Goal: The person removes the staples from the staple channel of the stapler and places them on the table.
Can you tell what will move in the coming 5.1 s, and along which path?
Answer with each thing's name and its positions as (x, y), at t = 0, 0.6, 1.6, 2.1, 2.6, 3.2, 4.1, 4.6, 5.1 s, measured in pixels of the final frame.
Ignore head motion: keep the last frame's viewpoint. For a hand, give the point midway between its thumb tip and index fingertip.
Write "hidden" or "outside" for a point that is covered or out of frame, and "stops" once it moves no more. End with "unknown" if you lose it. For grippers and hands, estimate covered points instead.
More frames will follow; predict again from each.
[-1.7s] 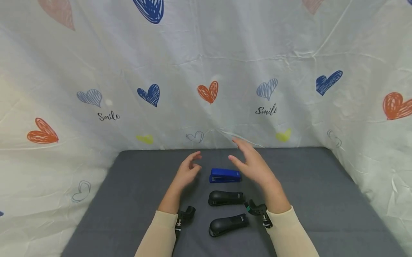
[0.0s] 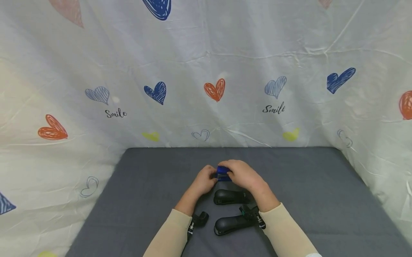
blue stapler: (223, 174) (232, 175) (237, 176) (240, 176) (242, 175) (243, 175) (242, 176) (241, 176) (236, 176)
right hand: (221, 169) (230, 162) (247, 160) (256, 161) (263, 164) (268, 171) (261, 154) (246, 156) (235, 165)

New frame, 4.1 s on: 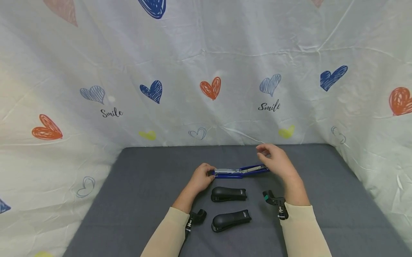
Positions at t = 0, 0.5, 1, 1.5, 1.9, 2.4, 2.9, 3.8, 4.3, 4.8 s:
blue stapler: (239, 173) (237, 173) (233, 173) (228, 174) (227, 174) (227, 175) (228, 175) (236, 173) stops
silver strip of staples: hidden hidden hidden hidden hidden (228, 170) (226, 170) (238, 160) (253, 154) (267, 153)
right hand: (257, 151) (243, 154) (232, 163) (232, 175) (230, 173) (228, 170) (226, 168) (240, 160) (256, 154) (270, 152)

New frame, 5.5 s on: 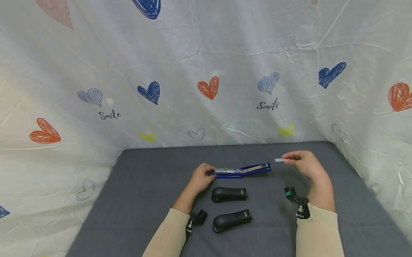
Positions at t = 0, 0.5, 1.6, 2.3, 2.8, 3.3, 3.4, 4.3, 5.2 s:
blue stapler: (239, 172) (239, 172) (239, 172) (239, 173) (239, 173) (239, 173) (238, 173) (225, 175) (222, 175)
silver strip of staples: (279, 160) (279, 167) (277, 172) stops
right hand: (283, 158) (282, 168) (281, 169) (280, 152) (277, 144) (258, 147) (254, 149) (225, 169) (222, 174)

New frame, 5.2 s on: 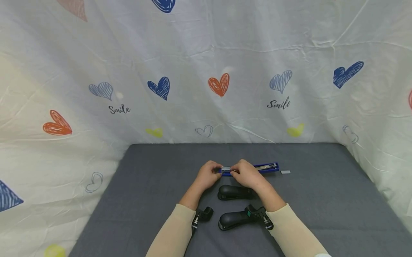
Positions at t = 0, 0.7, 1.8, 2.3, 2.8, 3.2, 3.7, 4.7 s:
blue stapler: (229, 173) (230, 173) (231, 173) (241, 172) (245, 171) stops
silver strip of staples: (227, 168) (226, 168) (227, 167) (240, 156) (263, 148) (278, 147) (286, 150) (301, 164)
right hand: (229, 172) (228, 165) (229, 165) (243, 156) (266, 148) (281, 147) (289, 149) (307, 165)

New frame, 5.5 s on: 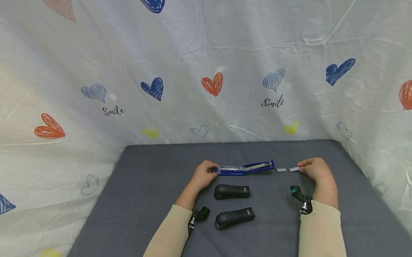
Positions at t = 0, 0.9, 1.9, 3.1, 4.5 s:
black stapler: (232, 191) (232, 191) (232, 191) (220, 193) (219, 191)
left hand: (216, 170) (217, 171) (216, 170) (216, 170) (219, 197)
right hand: (300, 169) (301, 163) (264, 155) (219, 192) (216, 192)

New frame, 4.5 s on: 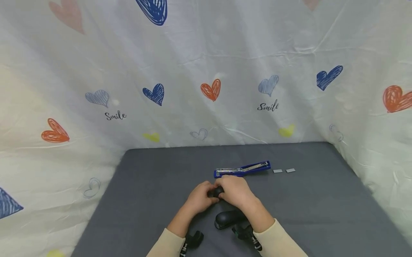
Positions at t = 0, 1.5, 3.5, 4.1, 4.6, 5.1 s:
black stapler: (218, 192) (242, 191) (231, 193) (228, 194) (235, 193) (240, 192)
silver strip of staples: hidden hidden (231, 191) (230, 189) (232, 184) (246, 176)
right hand: (215, 193) (267, 183) (235, 193) (228, 189) (234, 184) (248, 177)

